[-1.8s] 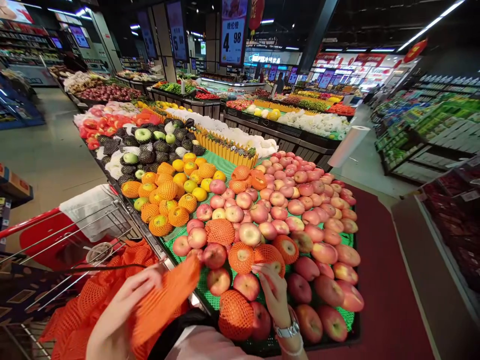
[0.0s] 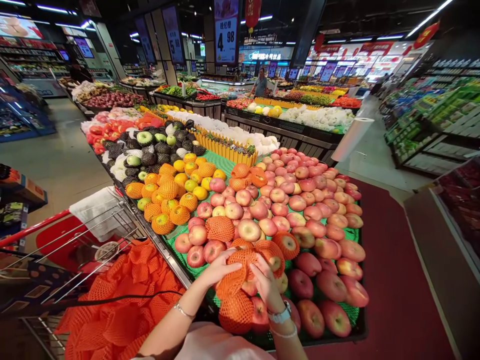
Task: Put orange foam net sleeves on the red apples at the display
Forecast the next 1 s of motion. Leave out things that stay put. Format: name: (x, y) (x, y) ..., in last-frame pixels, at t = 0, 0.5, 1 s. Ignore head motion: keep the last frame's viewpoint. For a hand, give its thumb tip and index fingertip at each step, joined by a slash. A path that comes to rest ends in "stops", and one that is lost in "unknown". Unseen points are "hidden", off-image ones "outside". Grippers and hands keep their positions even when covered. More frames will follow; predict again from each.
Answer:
orange foam net sleeve: (237, 272) (237, 289) (234, 262)
left hand: (241, 264)/(243, 256) (239, 261)/(242, 261) (237, 273)/(235, 266)
right hand: (254, 265)/(249, 255) (255, 267)/(242, 258) (263, 261)/(257, 256)

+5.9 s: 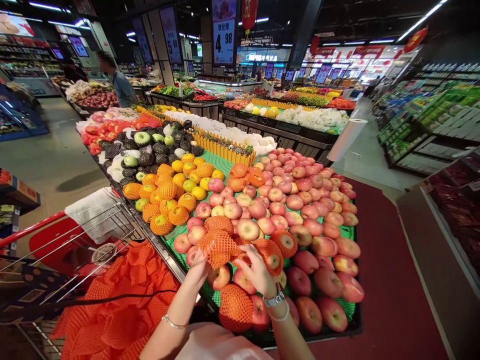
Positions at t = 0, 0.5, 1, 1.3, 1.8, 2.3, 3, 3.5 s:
orange foam net sleeve: (218, 248) (235, 250) (239, 249) (238, 251) (232, 255) (242, 252) (230, 264) (232, 266)
red apple: (218, 250) (235, 252) (239, 251) (238, 253) (232, 257) (242, 253) (230, 265) (232, 267)
left hand: (216, 247)/(212, 243) (237, 273)/(237, 275) (223, 253)/(226, 230) (238, 262)/(231, 236) (236, 256)/(233, 244) unknown
right hand: (238, 258)/(235, 254) (245, 254)/(235, 245) (245, 261)/(246, 241) (248, 250)/(244, 237) (239, 255)/(233, 241) (234, 264)/(255, 241) (238, 261)/(230, 256) (247, 269)/(244, 248)

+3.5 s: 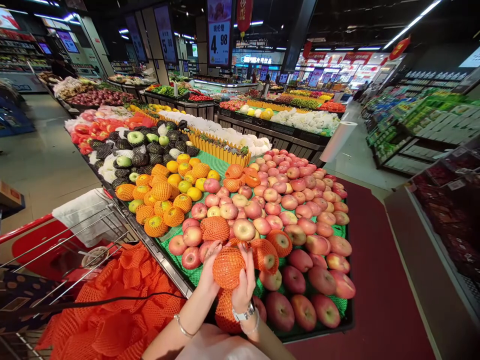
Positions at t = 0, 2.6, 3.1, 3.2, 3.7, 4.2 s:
orange foam net sleeve: (229, 267) (243, 168) stops
red apple: (229, 268) (243, 169) stops
orange foam net sleeve: hidden hidden hidden hidden (164, 256) (228, 259)

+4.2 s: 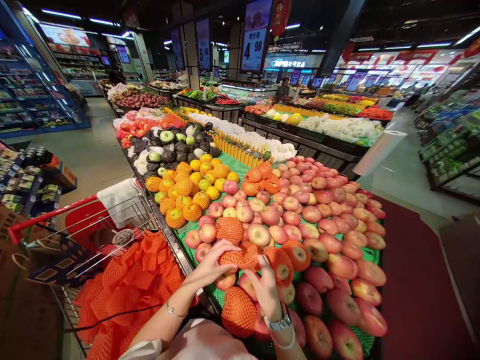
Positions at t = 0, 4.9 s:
left hand: (238, 264)/(240, 250) (233, 265)/(233, 272)
right hand: (247, 265)/(250, 257) (264, 258)/(261, 238)

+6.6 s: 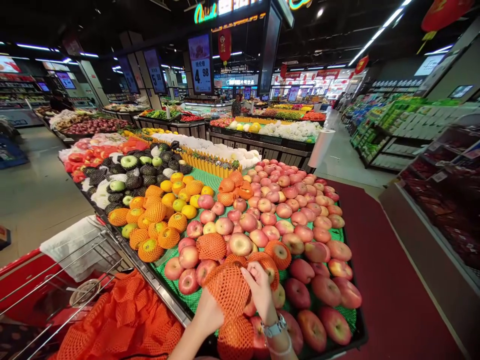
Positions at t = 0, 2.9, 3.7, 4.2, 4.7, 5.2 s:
orange foam net sleeve: (228, 290) (239, 290) (232, 290) (230, 292) (231, 286) (241, 282)
red apple: (229, 290) (239, 290) (232, 288) (230, 292) (231, 286) (241, 281)
left hand: (235, 297)/(239, 301) (229, 288)/(232, 267) (211, 282)/(228, 274) (207, 271)/(233, 283) (216, 279)/(229, 274) (250, 314)/(229, 261)

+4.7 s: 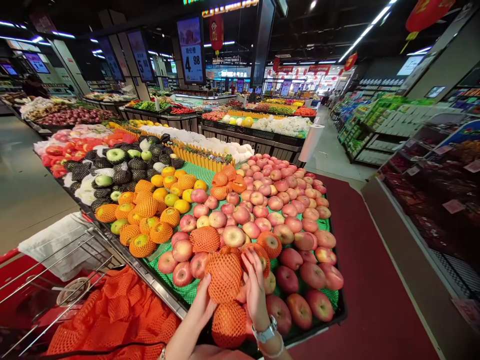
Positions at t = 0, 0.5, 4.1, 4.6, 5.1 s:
orange foam net sleeve: (224, 276) (234, 271) hidden (220, 201) (220, 201)
red apple: (224, 276) (235, 270) hidden (220, 201) (220, 201)
left hand: (210, 270)/(222, 265) (243, 301)/(223, 253) (100, 324)/(96, 323) unknown

